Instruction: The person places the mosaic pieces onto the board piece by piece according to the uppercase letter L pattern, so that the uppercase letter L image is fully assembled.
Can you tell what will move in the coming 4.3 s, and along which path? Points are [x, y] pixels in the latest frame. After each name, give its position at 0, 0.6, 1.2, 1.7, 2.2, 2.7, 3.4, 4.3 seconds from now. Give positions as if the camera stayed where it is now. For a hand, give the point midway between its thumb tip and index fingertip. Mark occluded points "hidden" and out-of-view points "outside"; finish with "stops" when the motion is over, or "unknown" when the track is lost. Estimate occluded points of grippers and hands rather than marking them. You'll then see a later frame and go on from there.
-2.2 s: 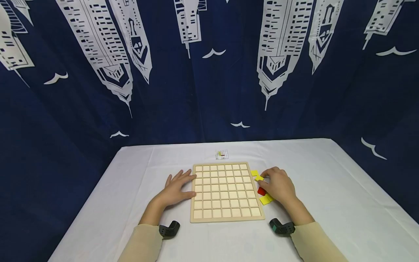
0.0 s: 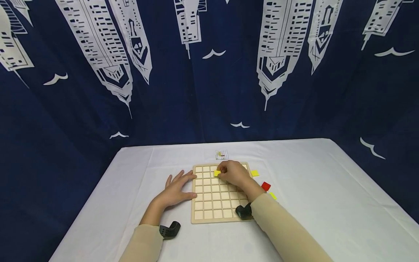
yellow square mosaic tile: [255, 173] [255, 173] [255, 173] [255, 173] [255, 173] [255, 173] [257, 171] [236, 170]
right hand: [223, 173] [218, 174] [223, 171] [242, 165] [257, 166] [259, 173] [261, 172] [241, 171]

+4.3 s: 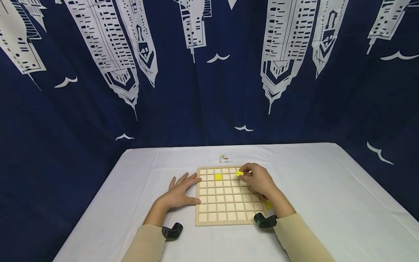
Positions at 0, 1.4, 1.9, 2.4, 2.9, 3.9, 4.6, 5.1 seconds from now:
yellow square mosaic tile: [240, 173] [219, 183] stops
right hand: [244, 174] [226, 184] [225, 186] [225, 186] [232, 177] [265, 186] [279, 198] [279, 202]

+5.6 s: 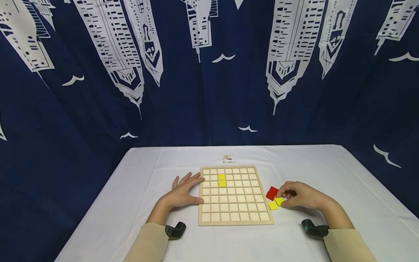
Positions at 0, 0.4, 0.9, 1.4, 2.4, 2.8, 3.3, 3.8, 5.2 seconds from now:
yellow square mosaic tile: [280, 201] [279, 201] [272, 196] [259, 189] [228, 190] [225, 190] stops
right hand: [284, 202] [284, 202] [277, 197] [264, 191] [234, 192] [230, 191] [228, 192] [229, 193] [264, 190]

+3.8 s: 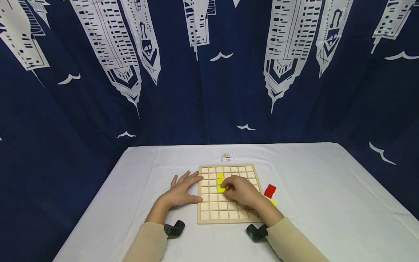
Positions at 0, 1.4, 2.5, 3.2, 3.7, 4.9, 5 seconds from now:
yellow square mosaic tile: [274, 203] [274, 203] [274, 203] [271, 202] [270, 199] [253, 192] [251, 192]
right hand: [228, 191] [262, 188] [275, 203] [276, 203] [275, 201] [257, 194] [256, 194]

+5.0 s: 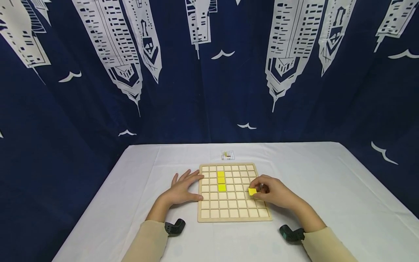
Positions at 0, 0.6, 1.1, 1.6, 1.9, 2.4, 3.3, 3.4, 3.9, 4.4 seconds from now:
yellow square mosaic tile: [252, 191] [238, 189] [227, 191] [223, 193] stops
right hand: [256, 193] [242, 191] [232, 192] [227, 195] [227, 196] [227, 197] [237, 187] [241, 185] [254, 179] [264, 179]

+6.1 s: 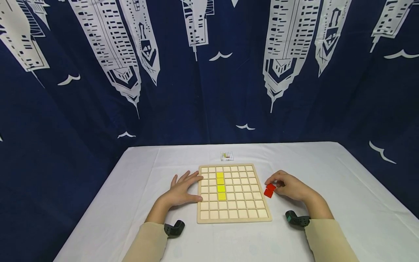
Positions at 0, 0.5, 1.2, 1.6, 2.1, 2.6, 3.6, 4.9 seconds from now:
red square mosaic tile: [271, 187] [270, 184] [262, 180] [253, 182] [247, 186] [239, 190] [230, 195] [230, 196]
right hand: [275, 188] [273, 185] [267, 181] [258, 183] [251, 187] [243, 192] [235, 197] [256, 185]

